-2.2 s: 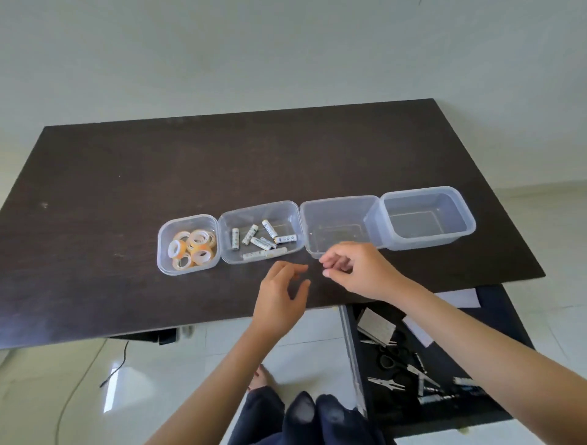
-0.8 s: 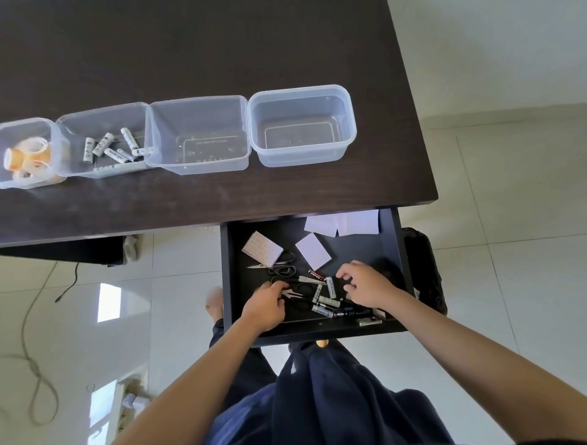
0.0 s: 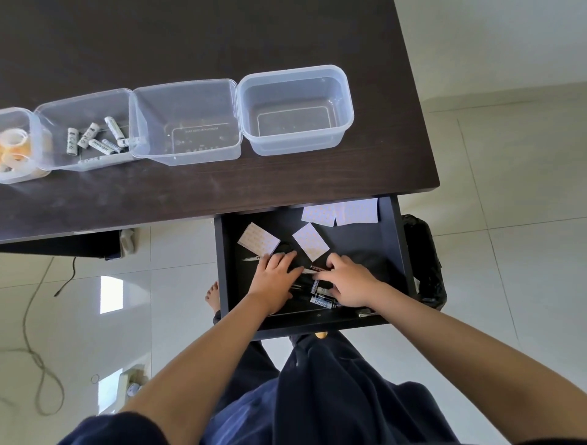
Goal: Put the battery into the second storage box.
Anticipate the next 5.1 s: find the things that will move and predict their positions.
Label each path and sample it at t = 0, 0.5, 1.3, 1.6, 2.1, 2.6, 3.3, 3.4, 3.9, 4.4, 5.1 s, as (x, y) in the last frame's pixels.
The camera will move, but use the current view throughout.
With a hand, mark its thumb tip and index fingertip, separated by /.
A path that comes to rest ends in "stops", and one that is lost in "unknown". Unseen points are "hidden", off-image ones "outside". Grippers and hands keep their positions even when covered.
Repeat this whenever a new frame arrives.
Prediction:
bunch of batteries: (322, 300) (322, 300) (329, 297) (328, 297) (319, 304) (320, 306) (320, 305) (320, 305) (314, 304) (312, 303) (296, 292)
bunch of batteries: (324, 290) (324, 290) (347, 284) (344, 285) (345, 289) (338, 298) (333, 300) (332, 300) (334, 300) (333, 299) (333, 294)
black-handled scissors: (268, 256) (266, 249) (263, 237) stops
black-handled scissors: (303, 271) (291, 266) (281, 251) stops
black-handled scissors: (296, 287) (285, 282) (272, 264) stops
patterned sticker stack: (259, 240) (253, 235) (251, 226) stops
left hand: (292, 291)/(303, 261) (275, 279)/(290, 258) (325, 299)/(334, 270) (320, 294)/(335, 280) (312, 300)/(313, 292) (316, 307)/(319, 297) (319, 307)/(320, 304) (321, 307)/(320, 305) (316, 309)/(317, 305) (313, 307)/(314, 302) (294, 296)/(296, 292)
right hand: (329, 288)/(314, 274) (330, 286)/(318, 271) (364, 279)/(347, 264) (356, 280)/(338, 269) (352, 287)/(349, 286) (352, 297)/(352, 304) (345, 301)/(339, 303) (342, 301)/(340, 304) (339, 307)/(341, 303) (341, 306)/(337, 301) (342, 303)/(342, 301)

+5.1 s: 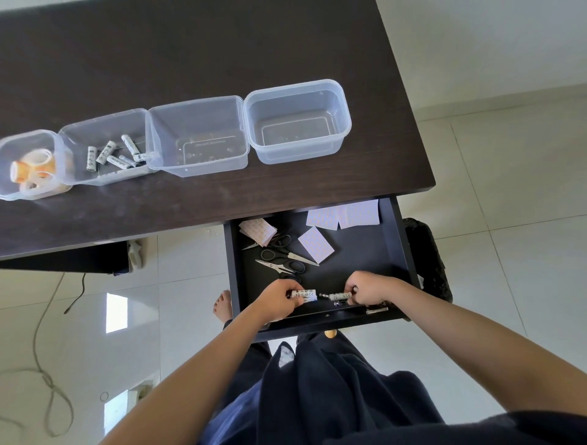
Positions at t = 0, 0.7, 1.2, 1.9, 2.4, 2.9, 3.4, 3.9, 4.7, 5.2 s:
bunch of batteries: (304, 295) (266, 238) (112, 151) (106, 152) (111, 154) stops
bunch of batteries: (339, 296) (306, 232) (138, 152) (121, 145) (132, 148) stops
black battery: hidden (325, 297) (325, 297) (325, 297) (325, 297) (330, 296) (327, 309) (316, 308) (100, 169) hidden
black battery: hidden (330, 293) (330, 293) (330, 293) (330, 293) (330, 293) (359, 306) (354, 287) (147, 163) (111, 153)
left hand: (302, 297)/(303, 293) (260, 242)/(266, 239) (95, 151)/(101, 149) (90, 154)/(88, 127) (245, 239)/(251, 232) (332, 295)/(334, 289) (318, 307)/(324, 305) (312, 307)/(318, 305) (100, 172)/(102, 160) (98, 168)/(102, 153)
right hand: (349, 302)/(349, 301) (310, 236)/(312, 242) (130, 156)/(135, 160) (111, 141)/(106, 131) (280, 263)/(276, 261) (365, 296)/(367, 296) (375, 300)/(362, 301) (364, 293)/(352, 286) (146, 166)/(138, 160) (124, 149)/(119, 145)

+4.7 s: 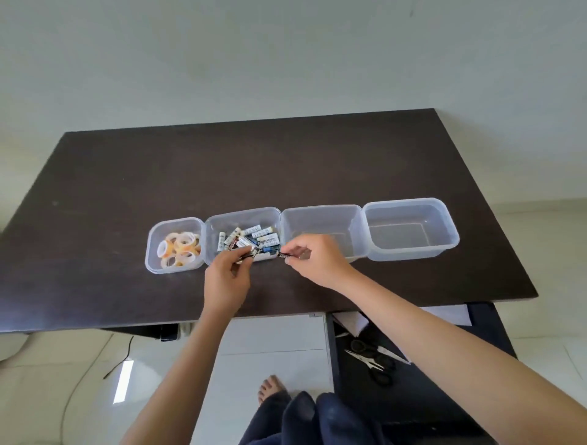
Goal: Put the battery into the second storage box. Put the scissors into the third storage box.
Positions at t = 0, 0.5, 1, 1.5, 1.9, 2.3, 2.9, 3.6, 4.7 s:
black battery: (287, 255) (258, 244) hidden hidden hidden hidden hidden hidden hidden
black-handled scissors: (362, 331) (362, 331) (362, 331) (362, 331) (362, 331) (373, 324) (377, 343) (389, 354) (404, 356)
black-handled scissors: (378, 349) (378, 349) (378, 349) (378, 349) (378, 349) (403, 353) (415, 361) (418, 376) (391, 368)
black-handled scissors: (370, 362) (370, 362) (370, 362) (370, 362) (386, 384) (411, 392) (412, 385) (411, 388) (431, 391)
left hand: (248, 260)/(249, 249) (235, 253)/(238, 240) (340, 344)/(344, 334) (368, 372)/(358, 345) (366, 366)/(356, 334) (371, 358)/(368, 331) (376, 359)/(376, 341) (381, 375)/(378, 335) (384, 374)/(372, 354)
right hand: (289, 259)/(283, 253) (270, 242)/(264, 238) (378, 355)/(376, 349) (383, 378)/(390, 354) (400, 382)/(397, 361) (432, 377)/(421, 366) (433, 384)/(428, 363) (430, 391)/(420, 367) (458, 385)/(438, 361)

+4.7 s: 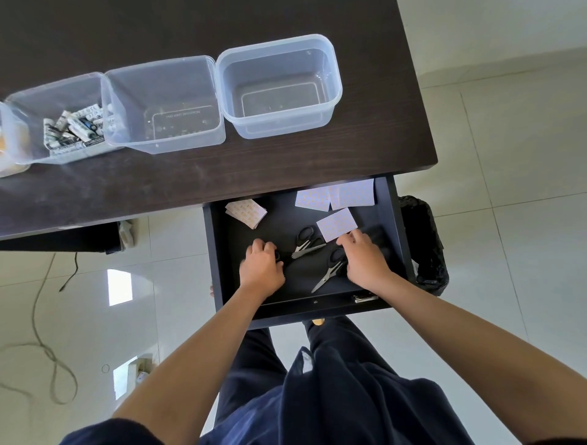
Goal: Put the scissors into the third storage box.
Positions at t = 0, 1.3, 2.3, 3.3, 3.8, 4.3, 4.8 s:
black-handled scissors: (305, 243) (314, 261) (281, 200) (183, 99) (189, 109) stops
black-handled scissors: (292, 256) (267, 254) (229, 207) (84, 80) (151, 89) (183, 120) (179, 120)
black-handled scissors: (330, 272) (320, 278) (280, 209) (188, 115) (192, 132) stops
left hand: (281, 262)/(272, 246) (270, 266)/(256, 254) (220, 223)/(214, 202) (63, 93)/(71, 80) (126, 99)/(133, 82) (158, 121)/(166, 106) (242, 203)/(246, 199)
right hand: (355, 264)/(341, 244) (334, 281)/(314, 252) (282, 222)/(281, 200) (166, 84)/(173, 74) (198, 80)/(206, 58) (250, 140)/(251, 118) (326, 197)/(323, 190)

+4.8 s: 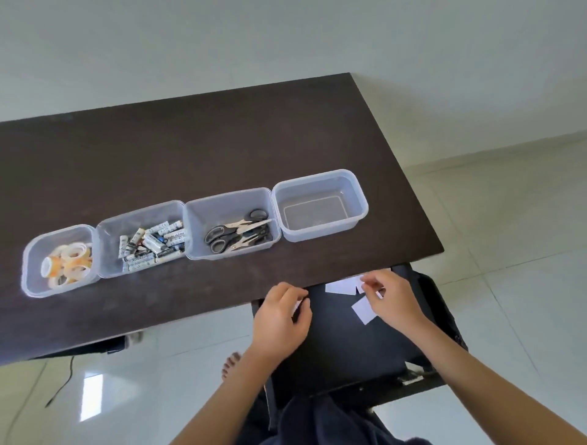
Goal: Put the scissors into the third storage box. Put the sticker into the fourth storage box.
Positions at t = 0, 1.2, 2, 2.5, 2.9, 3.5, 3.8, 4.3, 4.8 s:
patterned sticker stack: hidden (334, 339) (340, 338) (359, 362) stops
white sticker sheet: (365, 310) (366, 347) (368, 369) stops
patterned sticker stack: (341, 287) (341, 287) (341, 287) (341, 287) (341, 287) (341, 287) (341, 287) (335, 302) (347, 319)
patterned sticker stack: (361, 283) (361, 314) (361, 330) (372, 334) (371, 313) (366, 310) (354, 324) (314, 338) (315, 341)
left hand: (306, 300)/(305, 295) (334, 355)/(318, 316) (357, 350)/(338, 325) (356, 341)/(351, 331) (347, 330)/(334, 308) (356, 324)/(350, 296) (347, 334)/(342, 307) (311, 352)/(300, 330) (313, 355)/(301, 333)
right hand: (364, 286)/(360, 280) (367, 335)/(359, 295) (368, 347)/(369, 327) (373, 338)/(372, 313) (393, 302)/(395, 294) (374, 308)/(377, 304) (359, 321)/(365, 312) (341, 312)/(341, 284) (352, 329)/(353, 318)

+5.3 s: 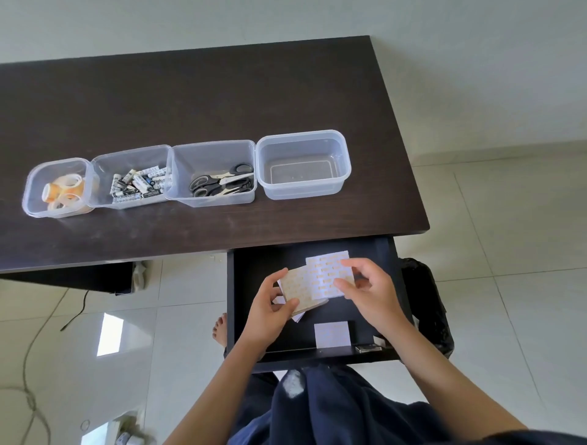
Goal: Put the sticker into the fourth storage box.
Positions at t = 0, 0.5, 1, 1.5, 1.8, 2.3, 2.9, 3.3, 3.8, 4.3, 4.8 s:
patterned sticker stack: (299, 314) (299, 314) (299, 314) (299, 314) (299, 314) (281, 295) (267, 265) (228, 265) (224, 267) (220, 266) (220, 270)
patterned sticker stack: (330, 274) (319, 276) (303, 277) (292, 281) (283, 284) (219, 282) (202, 275) (211, 270) (208, 271) stops
patterned sticker stack: (300, 290) (310, 283) (303, 279) (295, 282) (288, 285) (239, 295) (233, 289) (247, 279) (251, 277) stops
left hand: (296, 301)/(287, 272) (301, 286)/(293, 255) (295, 286)/(271, 257) (287, 295)/(267, 259) (276, 300)/(271, 271) (228, 307)/(227, 283) (224, 300)/(224, 273) (242, 291)/(236, 253) (246, 289)/(238, 247) (244, 307)/(240, 244) (238, 305)/(239, 253)
right hand: (335, 280)/(340, 264) (320, 284)/(327, 262) (299, 300)/(313, 262) (298, 305)/(314, 260) (293, 306)/(300, 263) (282, 307)/(296, 273) (277, 279)/(293, 256) (251, 275)/(266, 254) (257, 269)/(270, 235) (232, 289)/(263, 239) (242, 304)/(262, 240)

